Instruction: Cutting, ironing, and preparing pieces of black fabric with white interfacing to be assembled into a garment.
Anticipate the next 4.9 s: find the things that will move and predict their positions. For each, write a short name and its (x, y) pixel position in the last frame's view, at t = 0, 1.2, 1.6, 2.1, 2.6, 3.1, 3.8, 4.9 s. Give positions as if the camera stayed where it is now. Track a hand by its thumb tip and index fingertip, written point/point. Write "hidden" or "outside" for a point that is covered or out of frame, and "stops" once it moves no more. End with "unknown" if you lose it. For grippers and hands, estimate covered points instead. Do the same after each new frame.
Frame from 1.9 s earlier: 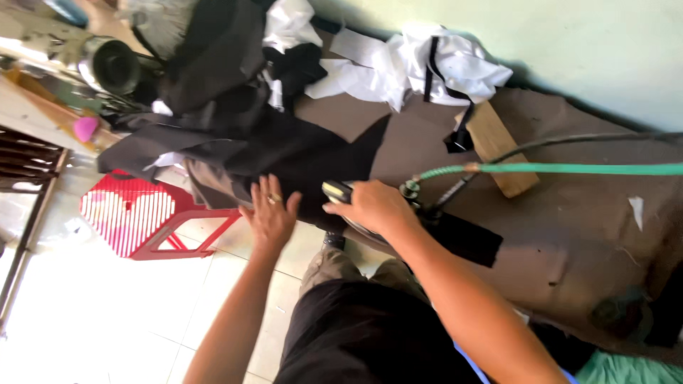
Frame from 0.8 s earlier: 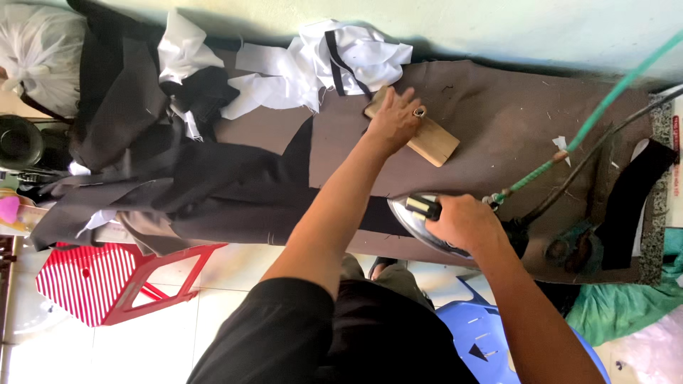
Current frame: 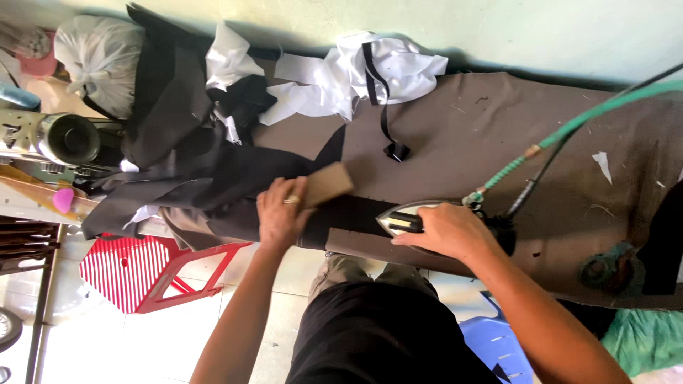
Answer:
steam iron with green hose: (438, 227) (513, 246) (561, 193) (567, 165) (562, 167) (562, 167) (562, 167) (558, 159)
wooden block: (312, 191) (397, 219) (459, 221) (336, 204) (234, 206) (240, 200) stops
white interfacing strip: (299, 68) (299, 68) (299, 68) (299, 68) (299, 68) (318, 79) (389, 233) (417, 227)
left hand: (310, 212)/(306, 179) (385, 238)/(400, 211) (446, 238)/(464, 212) (339, 225)/(334, 198) (263, 189)/(259, 173) (339, 100)/(341, 110) (366, 209)/(360, 213) (405, 265)/(401, 224)
right hand: (393, 235)/(427, 229) (499, 231)/(508, 233) (552, 186)/(566, 199) (573, 172)/(579, 178) unknown

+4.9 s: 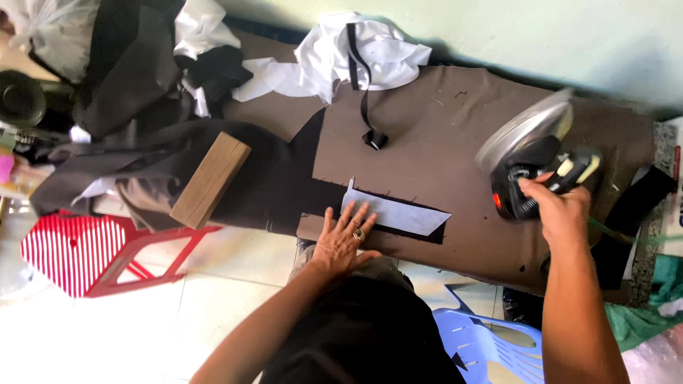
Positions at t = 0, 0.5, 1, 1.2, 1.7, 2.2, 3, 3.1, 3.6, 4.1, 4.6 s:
steam iron with green hose: (531, 158) (439, 237) (402, 217) (387, 211) (360, 197) (343, 213) (383, 209) (382, 215) (370, 186) (379, 207) (431, 218)
wooden block: (210, 180) (210, 180) (210, 180) (210, 180) (210, 180) (235, 175) (244, 181) (244, 181) (243, 181) (245, 182) (318, 202)
white interfacing strip: (395, 214) (377, 207) stops
left hand: (380, 255)/(377, 214) (377, 247)/(365, 205) (332, 218)/(311, 186) (318, 212)/(295, 183) (262, 185)/(239, 161) (256, 186)/(238, 159) (267, 186)/(251, 162) (267, 186)/(251, 162) (267, 185)/(251, 162) (268, 185)/(252, 162) (331, 217)/(339, 200)
right hand: (524, 178)/(536, 183) (416, 236)/(443, 233) (370, 221)/(396, 209) (359, 210)/(383, 205) (324, 187)/(357, 185) (304, 209)/(333, 211) (353, 195)/(380, 199) (351, 205)/(375, 204) (330, 187)/(358, 175) (344, 192)/(376, 196) (405, 201)/(435, 203)

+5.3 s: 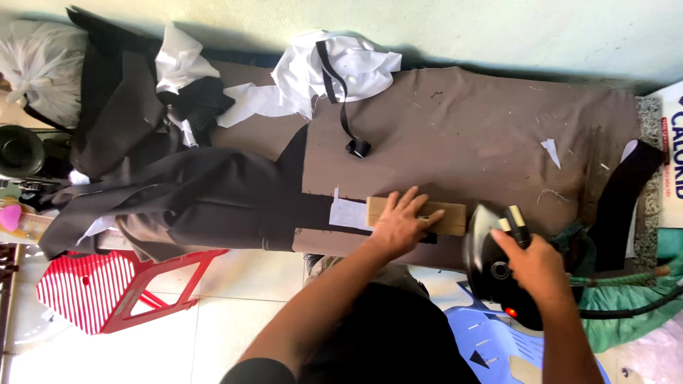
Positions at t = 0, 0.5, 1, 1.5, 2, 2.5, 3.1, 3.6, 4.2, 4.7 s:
steam iron with green hose: (502, 265) (404, 231) (337, 211) (428, 227) (478, 148) (499, 169) stops
wooden block: (416, 217) (254, 204) (232, 201) (310, 219) (426, 221) (334, 205) (233, 171) (205, 168) stops
large blue-handled scissors: (587, 213) (587, 213) (587, 213) (587, 213) (587, 213) (577, 222) (569, 265) (351, 299) (326, 269) (475, 307)
large black fabric piece: (197, 197) (197, 197) (197, 197) (197, 197) (197, 197) (197, 197) (197, 197) (197, 197) (189, 194) (172, 203)
left hand: (423, 233)/(440, 212) (279, 211)/(274, 187) (257, 205)/(246, 181) (326, 230)/(334, 214) (429, 239)/(447, 222) (344, 220)/(351, 195) (256, 178)/(249, 153) (312, 231)/(304, 195) (299, 239)/(302, 203) (283, 201)/(278, 191)
right hand: (493, 231)/(511, 257) (374, 231)/(404, 224) (292, 214)/(323, 207) (403, 222)/(433, 215) (482, 156)/(495, 161) (543, 235)/(573, 227) (561, 275)/(539, 283) (348, 362)/(353, 348) (316, 320)/(318, 304) (498, 372)/(495, 340)

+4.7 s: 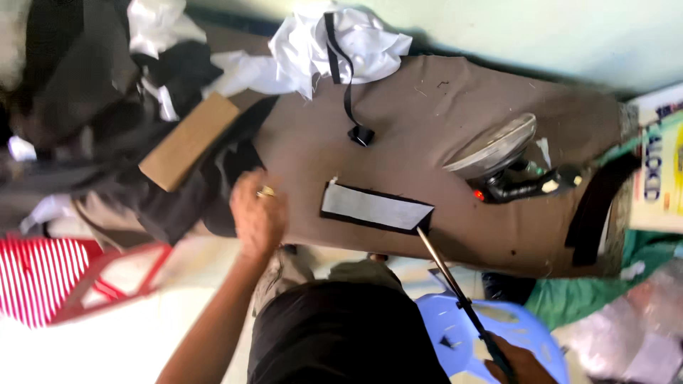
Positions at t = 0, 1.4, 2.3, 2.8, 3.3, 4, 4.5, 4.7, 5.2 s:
white interfacing strip: (376, 207) (374, 210) (377, 208) (383, 217) (389, 214) (332, 133) (328, 191) (332, 193) (334, 194)
large blue-handled scissors: (462, 300) (452, 238) (407, 237) (444, 254) (451, 260) (440, 248) (436, 272) (431, 274) (410, 264)
left hand: (280, 190)/(275, 179) (419, 237)/(420, 240) (422, 245)/(424, 248) (277, 196)/(257, 189) (350, 208)/(349, 204) (339, 116)/(324, 118) (353, 215)/(350, 223) (366, 222)/(365, 231) (369, 225)/(363, 235)
right hand: (485, 362)/(481, 332) (507, 256)/(486, 247) (455, 253)/(433, 249) (487, 283)/(490, 281) (472, 307)/(473, 296) (460, 299)/(451, 278) (469, 319)/(454, 302) (463, 322)/(445, 302) (434, 313)/(428, 298)

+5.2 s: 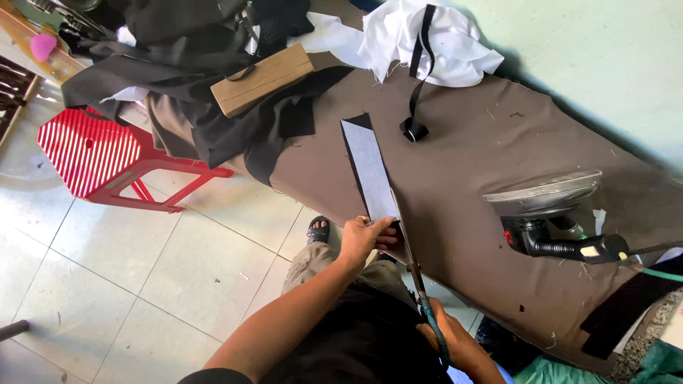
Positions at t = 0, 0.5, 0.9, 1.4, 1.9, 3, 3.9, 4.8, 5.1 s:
white interfacing strip: (370, 171) (368, 170) (368, 172) (367, 172) (370, 177) (367, 182) (350, 192) (319, 183) (319, 185)
large blue-handled scissors: (414, 269) (415, 268) (417, 271) (407, 253) (403, 238) (391, 207) (404, 206) (382, 228) (387, 235)
left hand: (390, 216)/(381, 225) (391, 217)/(382, 225) (391, 218)/(379, 226) (390, 221)/(383, 229) (389, 225)/(373, 232) (387, 233)/(372, 241) (335, 234)/(327, 231) (288, 191)/(277, 192) (285, 191)/(274, 189)
right hand: (419, 323)/(418, 309) (428, 326)/(420, 307) (428, 327)/(422, 305) (419, 310)/(414, 294) (409, 285)/(403, 272) (391, 246)/(394, 243) (424, 260)/(417, 252) (389, 281)/(388, 265) (397, 290)/(390, 273)

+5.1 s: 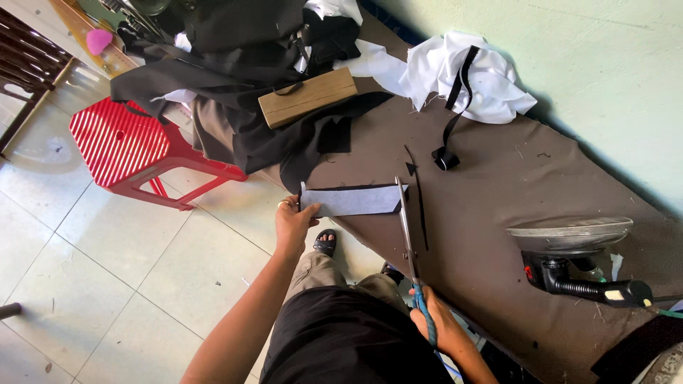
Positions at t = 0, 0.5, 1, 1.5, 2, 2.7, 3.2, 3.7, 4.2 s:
white interfacing strip: (352, 201) (363, 199) (379, 204) (383, 203) (377, 204) stops
large blue-handled scissors: (411, 256) (423, 281) (432, 303) (438, 309) (433, 284) (425, 268) (411, 247) (403, 231) (400, 222)
left hand: (318, 203)/(306, 199) (327, 183)/(318, 172) (349, 177)/(347, 161) (373, 198)/(355, 162) (379, 224)/(361, 190) stops
right hand: (418, 311)/(411, 294) (438, 339)/(427, 323) (450, 357)/(442, 351) (465, 368)/(459, 368) (457, 341)/(456, 332) (448, 322)/(437, 313) (437, 302)/(424, 295) (427, 284)/(415, 275) (408, 265)/(415, 262)

